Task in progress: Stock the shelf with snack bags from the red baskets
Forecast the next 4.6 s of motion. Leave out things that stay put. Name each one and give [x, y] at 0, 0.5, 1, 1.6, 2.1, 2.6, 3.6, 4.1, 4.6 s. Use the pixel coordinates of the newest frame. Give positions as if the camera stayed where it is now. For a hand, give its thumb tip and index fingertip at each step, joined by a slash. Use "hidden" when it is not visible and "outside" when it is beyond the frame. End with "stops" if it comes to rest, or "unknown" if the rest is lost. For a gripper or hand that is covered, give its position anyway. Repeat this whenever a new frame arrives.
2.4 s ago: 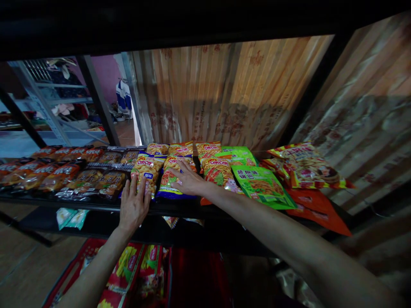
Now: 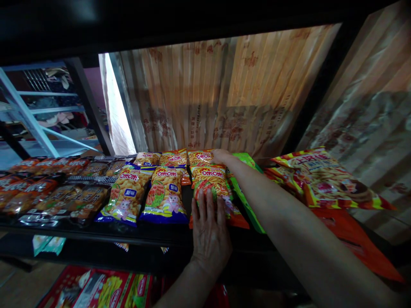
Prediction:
yellow Mimi snack bag with orange edges: [213, 191] [211, 191] [209, 191] [209, 191] [209, 193] [209, 193] [203, 192] stops
green snack pouch: [247, 204] [247, 204] [247, 204] [276, 215] [290, 222] [281, 214] [277, 203] [259, 196] [256, 195]
left hand: [221, 223]/[221, 197] [220, 225]/[218, 197] [217, 222]/[214, 197] [217, 227]/[214, 198] [225, 231]/[228, 209] [230, 230]/[231, 211] [250, 185]/[254, 183] unknown
right hand: [210, 164]/[211, 155] [208, 163]/[208, 155] [210, 152]/[210, 154] [257, 186]/[245, 180] [325, 272]/[305, 247] [317, 240]/[303, 222] [315, 232]/[295, 212] [284, 224]/[267, 207] [287, 192]/[275, 177]

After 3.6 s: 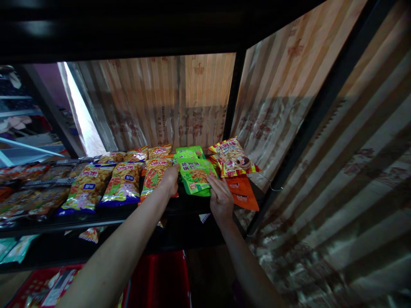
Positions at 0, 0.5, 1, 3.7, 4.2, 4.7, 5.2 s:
right hand: [213, 188]/[205, 179] [202, 188]/[193, 179] [209, 168]/[204, 159] unknown

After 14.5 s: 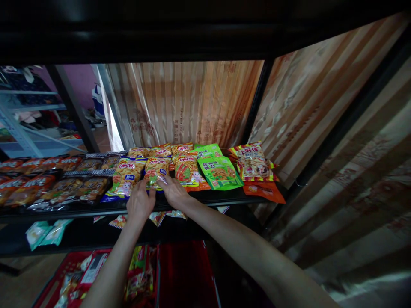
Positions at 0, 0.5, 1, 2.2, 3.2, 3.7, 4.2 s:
yellow Mimi snack bag with blue edges: [156, 174] [157, 173] [158, 172] [159, 170] [153, 171] [146, 170] [146, 170]
yellow Mimi snack bag with orange edges: [189, 172] [189, 172] [189, 172] [186, 172] [184, 173] [170, 167] [167, 167]
left hand: [151, 186]/[148, 179] [156, 177]/[146, 179] [147, 177]/[148, 179] [146, 174]/[146, 176] [139, 178]/[138, 180] [131, 177]/[129, 179] [131, 178]/[130, 180]
right hand: [167, 190]/[157, 181] [167, 191]/[162, 187] [165, 192]/[162, 190] [187, 176]/[187, 165] [193, 172]/[187, 170] [176, 169]/[169, 167] [171, 166]/[165, 166]

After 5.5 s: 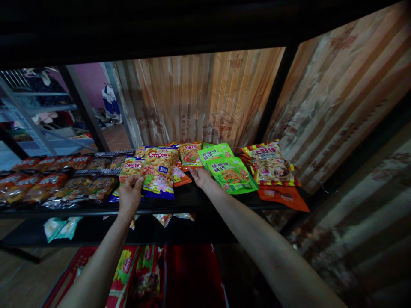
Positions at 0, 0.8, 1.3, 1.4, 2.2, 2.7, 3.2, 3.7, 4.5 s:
yellow Mimi snack bag with blue edges: [158, 172] [158, 174] [187, 171] [196, 171] [202, 177] stops
yellow Mimi snack bag with orange edges: [178, 169] [178, 169] [178, 169] [178, 169] [170, 168] stops
left hand: [143, 178]/[142, 179] [144, 181]/[143, 183] [174, 180]/[175, 182] [182, 180]/[184, 182] [169, 175]/[166, 170] [170, 172]/[156, 170] [167, 177]/[156, 170] stops
right hand: [194, 169]/[196, 164] [194, 171]/[192, 167] [192, 162]/[192, 159] [198, 164]/[202, 157] [207, 170]/[213, 156] stops

